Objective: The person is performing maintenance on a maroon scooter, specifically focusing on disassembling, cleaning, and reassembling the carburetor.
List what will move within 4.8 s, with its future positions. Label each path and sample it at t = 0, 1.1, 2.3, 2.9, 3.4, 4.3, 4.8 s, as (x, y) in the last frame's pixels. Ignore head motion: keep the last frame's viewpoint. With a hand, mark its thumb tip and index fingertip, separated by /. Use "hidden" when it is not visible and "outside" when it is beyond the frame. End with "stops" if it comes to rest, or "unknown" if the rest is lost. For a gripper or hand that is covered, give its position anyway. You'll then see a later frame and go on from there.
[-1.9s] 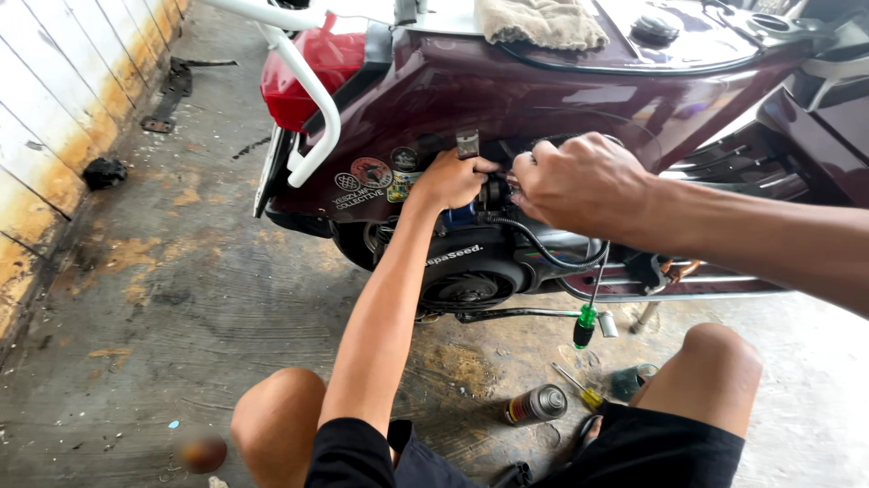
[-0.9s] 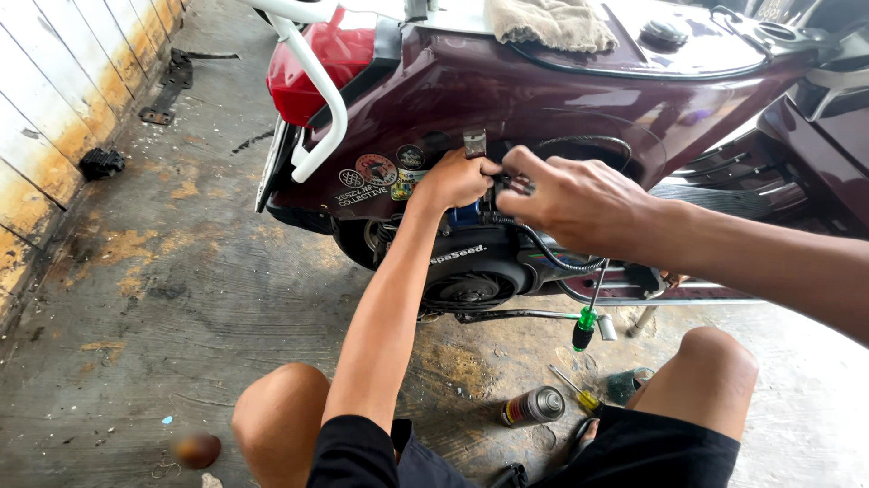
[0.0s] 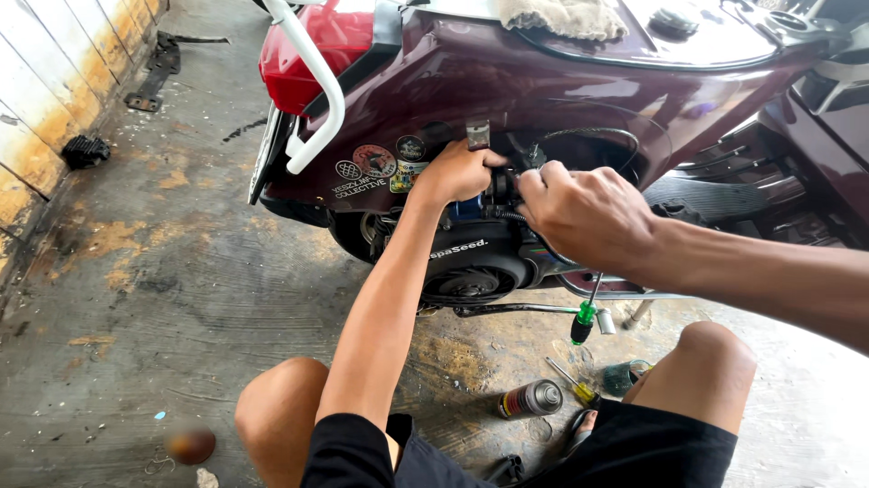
right hand: (530, 203)/(542, 202) (538, 216)/(547, 193) (536, 210)/(557, 194) (523, 213)/(525, 202) (518, 182)/(495, 180) (528, 176)/(512, 169) (531, 178)/(512, 192)

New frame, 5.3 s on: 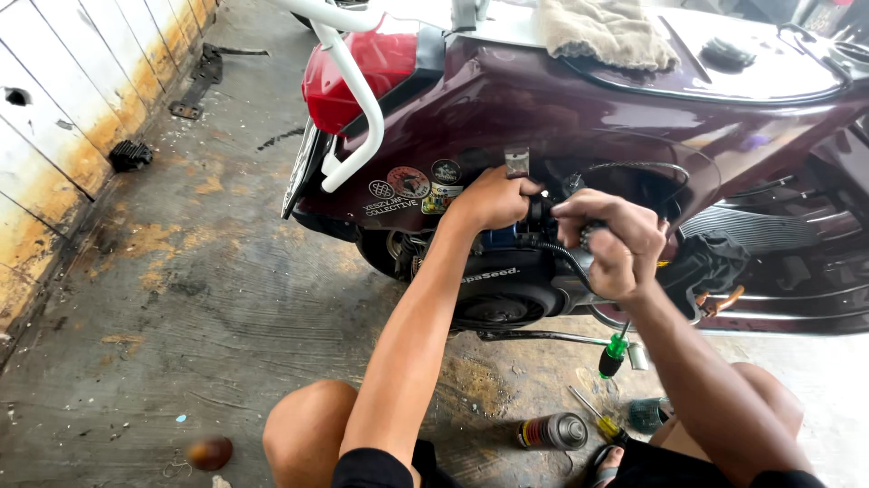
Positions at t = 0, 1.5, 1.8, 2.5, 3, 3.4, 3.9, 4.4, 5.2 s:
red, white and black screwdriver: (578, 225) (566, 227) (561, 225) (575, 234) (559, 236) (566, 227) (558, 221) (570, 231) (566, 224)
right hand: (601, 221)/(568, 210) (579, 222)/(555, 232) (607, 222)/(585, 219) (551, 257)/(538, 263) (565, 223)/(550, 257) (611, 217)/(578, 238) (560, 221)/(554, 250) (609, 219)/(580, 243) (588, 215)/(563, 231)

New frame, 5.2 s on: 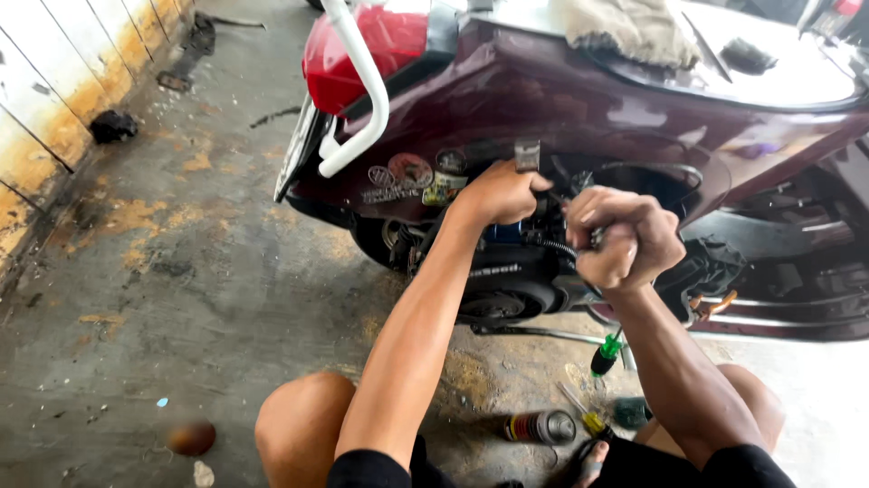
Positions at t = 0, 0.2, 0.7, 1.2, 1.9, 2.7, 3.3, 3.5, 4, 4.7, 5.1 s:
red, white and black screwdriver: (581, 222) (584, 226) (579, 229) (572, 229) (575, 233) (559, 214) (574, 220) (577, 216) (561, 204) (566, 218) (651, 241)
left hand: (529, 200)/(550, 183) (528, 202)/(547, 185) (540, 198)/(550, 186) (545, 194)/(552, 190) (549, 195)/(549, 189) (543, 199)/(545, 198) (546, 202)/(548, 195) (550, 191)/(551, 197) (548, 192)/(544, 200) (548, 197)/(553, 196) (545, 233)/(575, 204)
right hand: (607, 214)/(577, 229) (630, 217)/(599, 227) (603, 240)/(577, 220) (589, 218)/(558, 227) (602, 244)/(572, 245) (591, 211)/(570, 215) (596, 229)/(585, 204) (579, 233)/(558, 245) (581, 216)/(563, 241) (603, 226)/(578, 240) (660, 235)/(611, 252)

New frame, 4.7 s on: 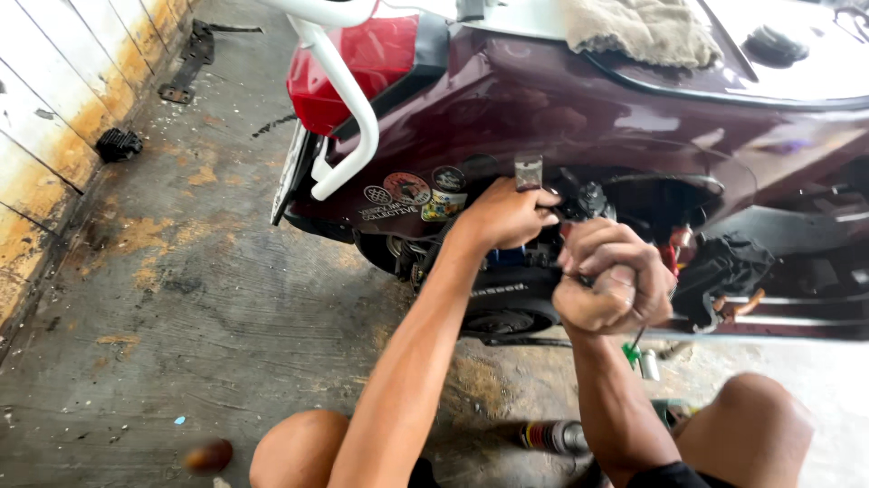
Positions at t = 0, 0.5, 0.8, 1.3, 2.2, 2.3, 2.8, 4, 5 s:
red, white and black screwdriver: (573, 252) (669, 286) (612, 322) (447, 262) (387, 297) (379, 300) (348, 318) (284, 357) (465, 278)
left hand: (557, 210)/(562, 206) (555, 252)/(586, 217) (577, 307)/(578, 291) (515, 286)/(511, 268) (464, 300)/(456, 291) (458, 302)/(448, 293) (437, 310)/(427, 304) (387, 333)/(391, 321) (516, 279)/(535, 276)
right hand: (614, 264)/(587, 274) (678, 284)/(624, 297) (837, 401)/(732, 372) (643, 235)/(647, 196) (606, 225)/(608, 186) (603, 226)/(607, 186) (604, 229)/(604, 181) (568, 229)/(569, 175) (597, 242)/(631, 201)

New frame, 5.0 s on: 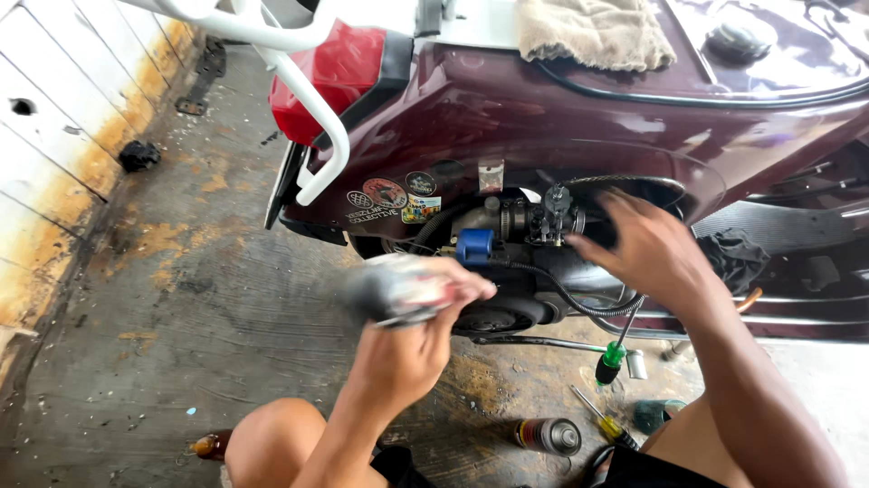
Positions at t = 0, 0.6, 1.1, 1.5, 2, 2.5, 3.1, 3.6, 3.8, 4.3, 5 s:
red, white and black screwdriver: (411, 290) (587, 315) (561, 284) (554, 275) (545, 262) (552, 272) (530, 254) (539, 252) (541, 263) (546, 248) (547, 236)
left hand: (456, 292)/(478, 288) (548, 264)/(554, 237) (535, 251)/(537, 219) (534, 244)/(536, 218) (526, 245)/(534, 215) (530, 252)/(543, 223) (543, 239)/(530, 218) (543, 250)/(538, 208) (539, 253)/(551, 232) (553, 256)/(545, 235) (551, 242)/(535, 233)
right hand: (562, 253)/(601, 212) (571, 334)/(602, 316) (544, 298)/(570, 280) (534, 280)/(558, 268) (534, 272)/(532, 262) (534, 303)/(530, 309) (526, 297)/(538, 277) (537, 292)/(537, 270) (520, 293)/(537, 273) (517, 288)/(538, 270) (524, 291)/(529, 268)

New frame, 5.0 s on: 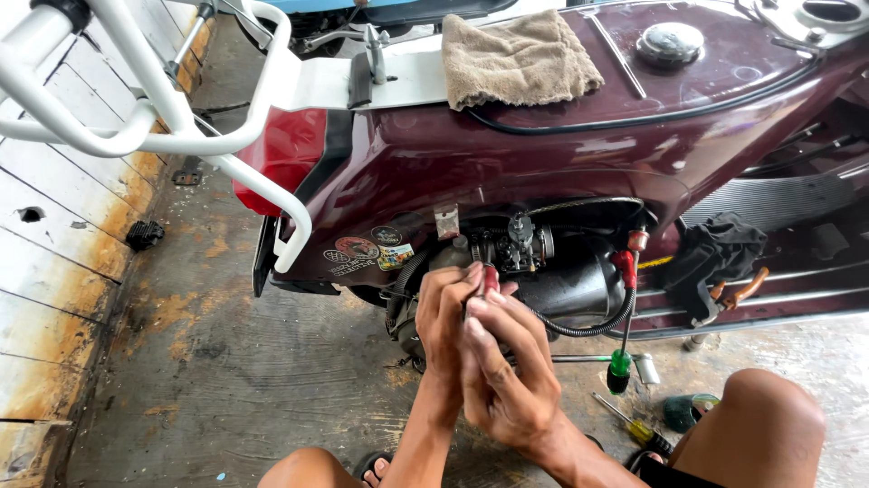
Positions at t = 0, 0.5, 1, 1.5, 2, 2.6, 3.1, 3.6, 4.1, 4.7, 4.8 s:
red, white and black screwdriver: (487, 287) (483, 297) (483, 297) (489, 292) (491, 289) (480, 299) (317, 302) (413, 333) (433, 350) (439, 348) (440, 346)
left hand: (506, 282)/(485, 279) (512, 287)/(480, 264) (491, 285)/(490, 254) (504, 287)/(486, 253) (500, 285)/(494, 258) (502, 281)/(490, 260) (390, 269)/(366, 266) (407, 329)/(390, 327) (415, 325)/(410, 332) (417, 337)/(418, 329) (418, 339)/(418, 329)
right hand: (476, 344)/(472, 325) (460, 339)/(464, 330) (469, 341)/(474, 321) (473, 338)/(480, 325) (477, 340)/(481, 317) (472, 340)/(486, 313) (539, 263)/(553, 210) (513, 274)/(532, 240) (512, 267)/(525, 232) (506, 275)/(528, 247) (509, 275)/(531, 248)

